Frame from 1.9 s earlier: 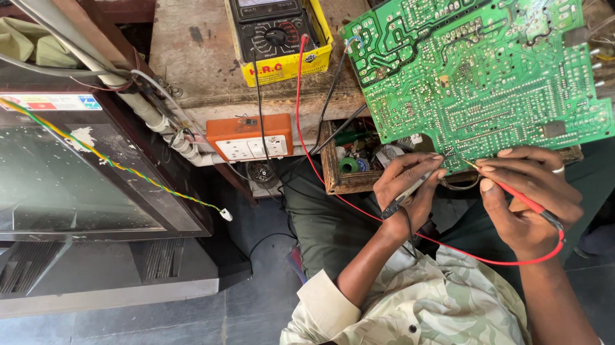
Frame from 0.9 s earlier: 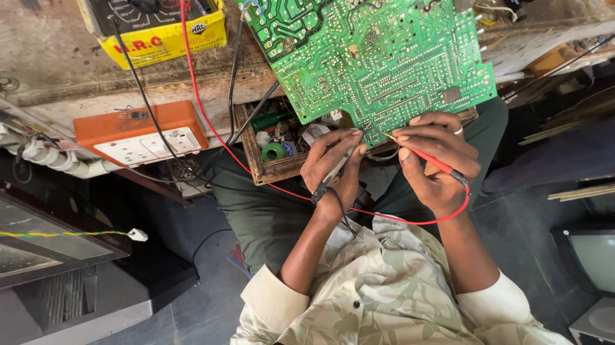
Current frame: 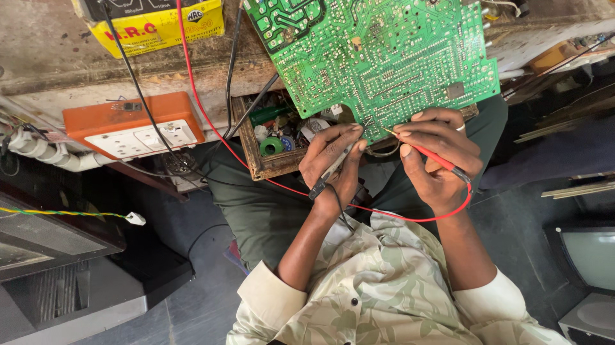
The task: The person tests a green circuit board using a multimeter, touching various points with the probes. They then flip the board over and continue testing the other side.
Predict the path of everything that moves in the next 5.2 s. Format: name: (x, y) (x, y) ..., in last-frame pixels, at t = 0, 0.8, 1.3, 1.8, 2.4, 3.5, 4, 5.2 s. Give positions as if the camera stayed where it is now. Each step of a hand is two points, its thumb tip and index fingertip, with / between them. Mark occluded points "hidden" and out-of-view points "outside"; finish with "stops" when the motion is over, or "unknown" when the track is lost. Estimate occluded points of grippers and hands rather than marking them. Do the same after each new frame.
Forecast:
right hand: (400, 143)/(401, 133) (398, 143)/(400, 134) (398, 143)/(399, 133) (397, 142)/(398, 133) (402, 142)/(404, 132) (412, 129)/(414, 124) (406, 130)/(407, 125) (404, 133)/(406, 127)

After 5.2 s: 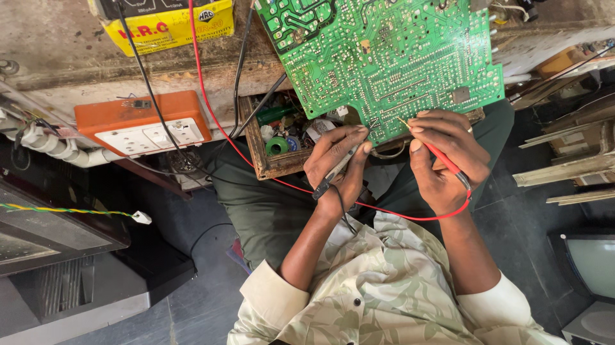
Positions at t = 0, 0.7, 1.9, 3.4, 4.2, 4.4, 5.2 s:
right hand: (412, 135)/(414, 129) (416, 131)/(419, 126) (414, 134)/(418, 130) (413, 137)/(415, 129) (404, 144)/(403, 137) (405, 145)/(404, 139) (400, 142)/(399, 135)

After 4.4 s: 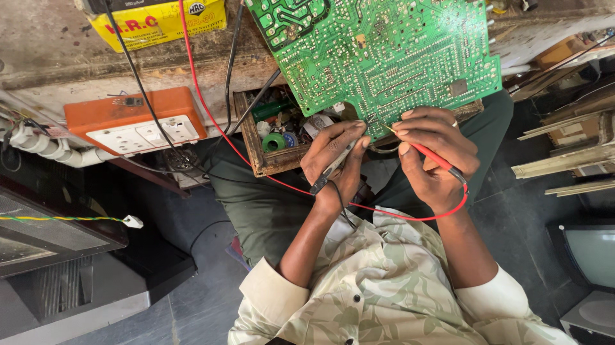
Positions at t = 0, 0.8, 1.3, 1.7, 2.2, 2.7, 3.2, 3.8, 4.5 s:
grey and black multimeter probe: (336, 163) (334, 162) (333, 159) (336, 161) (332, 162) (333, 160) (331, 161) (321, 168) (323, 168)
left hand: (367, 139)/(362, 125) (365, 138)/(360, 124) (363, 134)/(357, 122) (365, 136)/(359, 124) (363, 137)/(356, 125) (363, 137)/(357, 124) (363, 137)/(357, 125) (349, 147)/(343, 136) (354, 146)/(349, 139)

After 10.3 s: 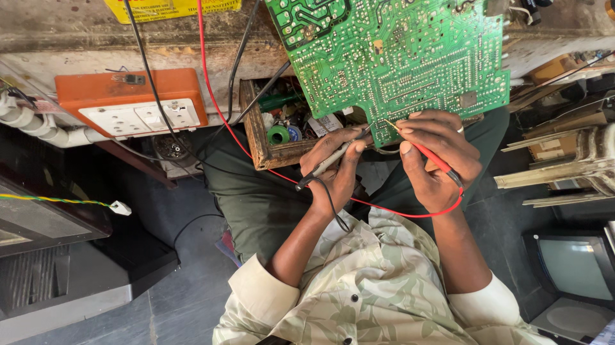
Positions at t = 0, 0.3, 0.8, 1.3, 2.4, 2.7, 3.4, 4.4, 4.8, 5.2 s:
red multimeter probe: (430, 155) (430, 155) (432, 155) (430, 155) (432, 154) (426, 150) (419, 150) stops
right hand: (402, 139)/(403, 130) (403, 138)/(404, 130) (403, 138)/(404, 129) (402, 140)/(403, 131) (401, 136)/(404, 128) (400, 132)/(401, 125) (389, 134)/(393, 117) (390, 133)/(391, 123) (389, 133)/(391, 121) (388, 138)/(390, 121)

